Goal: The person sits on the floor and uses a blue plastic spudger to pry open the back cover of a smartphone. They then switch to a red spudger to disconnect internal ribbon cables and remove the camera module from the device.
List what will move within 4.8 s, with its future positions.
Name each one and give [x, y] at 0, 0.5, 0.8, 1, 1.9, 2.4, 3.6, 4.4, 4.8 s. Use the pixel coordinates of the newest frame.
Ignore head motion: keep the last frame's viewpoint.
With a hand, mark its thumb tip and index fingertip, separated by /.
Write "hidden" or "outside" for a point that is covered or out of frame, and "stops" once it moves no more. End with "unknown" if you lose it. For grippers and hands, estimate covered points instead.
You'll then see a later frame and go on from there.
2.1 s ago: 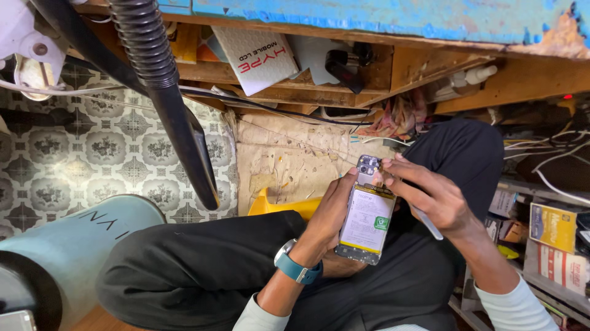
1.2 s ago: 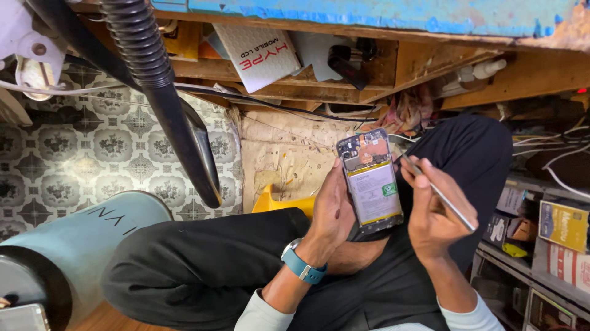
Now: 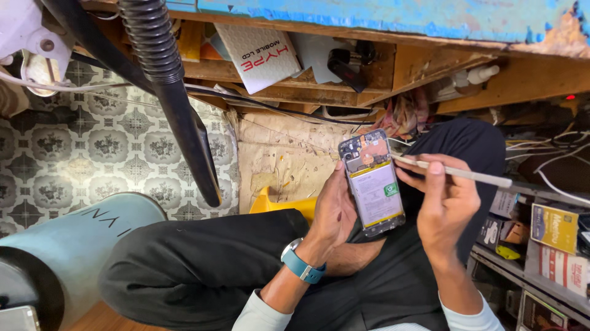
opened smartphone: [372, 184] [378, 189] [377, 187] [378, 186] [378, 194] [383, 214] [316, 162] stops
metal tweezers: [450, 171] [449, 179] [445, 179] [438, 184] [474, 153] [456, 150] [449, 189] [438, 195] [399, 219]
phone motherboard with copper patch: [365, 151] [373, 155] [373, 154] [375, 153] [378, 162] [403, 180] [351, 186] stops
left hand: [337, 164]/[368, 156] [345, 165]/[374, 159] [346, 165]/[376, 156] [349, 167]/[378, 156] [346, 165]/[379, 165] [370, 174]/[389, 174] [275, 161]/[320, 133] [277, 165]/[322, 132] [281, 167]/[323, 133]
right hand: [434, 163]/[425, 157] [431, 161]/[431, 152] [426, 161]/[427, 152] [418, 161]/[422, 152] [462, 149]/[449, 144] [426, 171]/[450, 174] [424, 180]/[428, 177] [403, 181]/[420, 178] [381, 183]/[390, 187]

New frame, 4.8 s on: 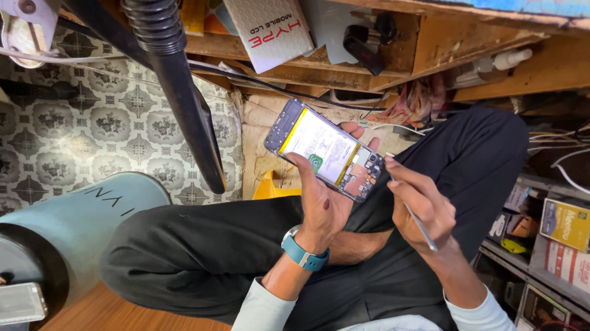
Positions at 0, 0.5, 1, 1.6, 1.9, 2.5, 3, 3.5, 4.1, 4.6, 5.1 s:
opened smartphone: [324, 151] [330, 151] [331, 149] [332, 151] [333, 150] [332, 150] [335, 150] [343, 150] [363, 149] [370, 142] [407, 186]
metal tweezers: [412, 213] [453, 173] [466, 185] [442, 188] [447, 175] [443, 183] [448, 158] [448, 163] [513, 202] [490, 159] [566, 144]
phone motherboard with copper patch: [360, 175] [363, 177] [364, 175] [367, 177] [366, 177] [367, 176] [368, 177] [371, 178] [402, 170] [419, 144] [420, 151]
left hand: [289, 155]/[335, 120] [289, 148]/[338, 120] [288, 148]/[341, 122] [296, 150]/[345, 122] [297, 150]/[345, 122] [295, 148]/[344, 120] [303, 151]/[352, 123] [306, 143]/[357, 123] [351, 150]/[357, 126] [336, 162]/[349, 122] [397, 180]/[415, 158]
right hand: [394, 176]/[404, 179] [419, 169]/[424, 161] [425, 172]/[436, 167] [406, 168]/[418, 164] [411, 163]/[420, 158] [407, 167]/[417, 164] [414, 158]/[421, 149] [413, 159]/[423, 154] [464, 163]/[477, 159] [431, 165]/[460, 177] [548, 150]/[522, 159]

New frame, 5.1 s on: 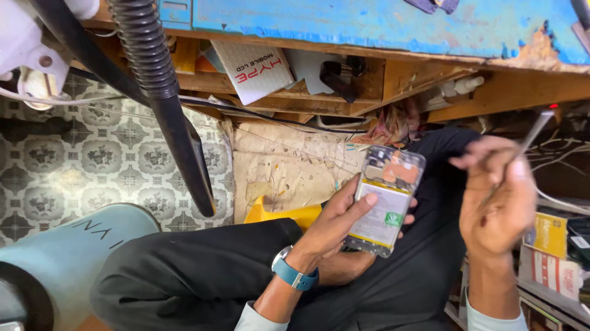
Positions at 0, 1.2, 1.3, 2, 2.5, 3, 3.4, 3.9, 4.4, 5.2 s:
opened smartphone: [385, 201] [381, 202] [381, 202] [389, 214] [403, 229] [403, 218] [400, 216] [402, 217] [405, 223] [394, 216]
metal tweezers: [516, 156] [476, 210] [463, 221] [464, 153] [486, 195] [486, 239] [472, 243] [469, 248] [483, 201] [432, 229]
phone motherboard with copper patch: [394, 168] [394, 168] [395, 168] [415, 196] [428, 220] [431, 208] [428, 204] [426, 207] [444, 212] [427, 209]
left hand: [375, 196]/[391, 174] [377, 199]/[387, 177] [377, 200]/[385, 177] [386, 215]/[387, 196] [417, 257]/[400, 187] [409, 237]/[397, 183] [407, 235]/[392, 181] [408, 237]/[393, 181] [417, 239]/[429, 201] [410, 230]/[402, 191]
right hand: [502, 162]/[482, 171] [436, 175]/[438, 171] [432, 180]/[433, 176] [461, 155]/[444, 161] [469, 193]/[456, 190] [467, 228]/[465, 224] [455, 226]/[457, 223] [451, 226]/[454, 225] [471, 206]/[458, 202] [417, 222]/[427, 215]

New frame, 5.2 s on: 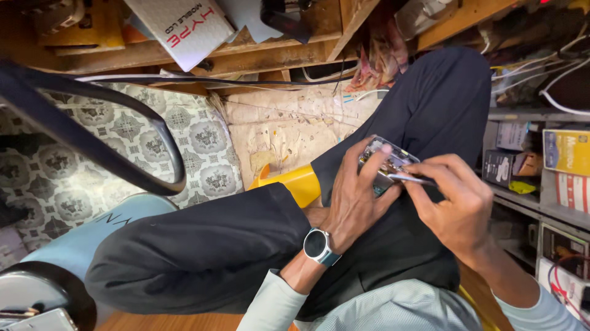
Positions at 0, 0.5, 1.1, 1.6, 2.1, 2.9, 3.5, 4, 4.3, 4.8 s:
opened smartphone: [378, 173] [380, 171] [386, 163] [382, 167] [390, 172] stops
metal tweezers: [419, 181] [433, 164] hidden hidden [492, 191] [462, 186] [458, 182] [453, 165] [449, 159] [442, 152]
phone motherboard with copper patch: [392, 160] [404, 152] [451, 160] [443, 161] stops
left hand: [400, 185]/[381, 144] [372, 167]/[374, 142] [360, 151]/[381, 129] [363, 159]/[380, 127] [382, 167]/[367, 115] [383, 161]/[367, 118] [382, 159]/[364, 118] [381, 158]/[364, 117] [382, 159]/[365, 119] [382, 158]/[372, 118]
right hand: [403, 176]/[413, 167] [424, 161]/[431, 157] [459, 180]/[464, 174] [510, 168]/[500, 166] [469, 184]/[462, 175] [438, 180]/[431, 170] [431, 174]/[425, 166] [435, 163]/[423, 159] [438, 159]/[422, 156] [435, 153]/[419, 153]

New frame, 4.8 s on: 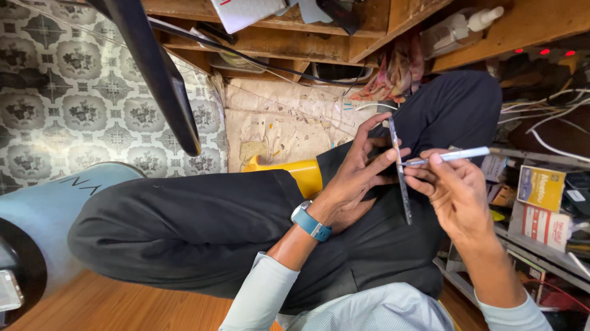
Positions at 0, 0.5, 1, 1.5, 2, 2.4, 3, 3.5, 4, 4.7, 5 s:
metal tweezers: [446, 157] [441, 224] [435, 221] [422, 223] [435, 229] [444, 213] [411, 227] [468, 200] [459, 213] [457, 216] [455, 208]
right hand: [440, 157]/[424, 155] [421, 193]/[423, 187] [416, 195]/[417, 187] [409, 197]/[412, 187] [415, 200]/[417, 192] [423, 195]/[420, 184] [404, 192]/[403, 184] [437, 186]/[436, 183] [426, 193]/[432, 191] [425, 194]/[425, 188] [424, 192]/[424, 183]

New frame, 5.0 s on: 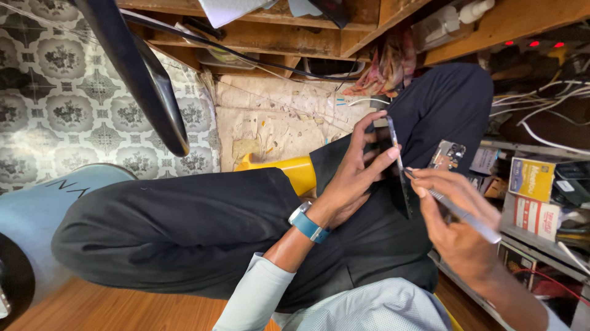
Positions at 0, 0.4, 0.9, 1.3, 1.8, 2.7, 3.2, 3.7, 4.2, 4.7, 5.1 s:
metal tweezers: [452, 206] [416, 219] [405, 224] [425, 220] [438, 228] [413, 229] [419, 234] [434, 234] [429, 227] [454, 207] [425, 228]
right hand: [421, 190]/[421, 181] [402, 188]/[406, 184] [398, 184]/[399, 180] [404, 186]/[407, 179] [413, 197]/[411, 187] [408, 196]/[401, 182] [404, 196]/[402, 187] [420, 203]/[410, 191] [416, 200]/[406, 189] [422, 188]/[415, 181] [414, 193]/[404, 184]

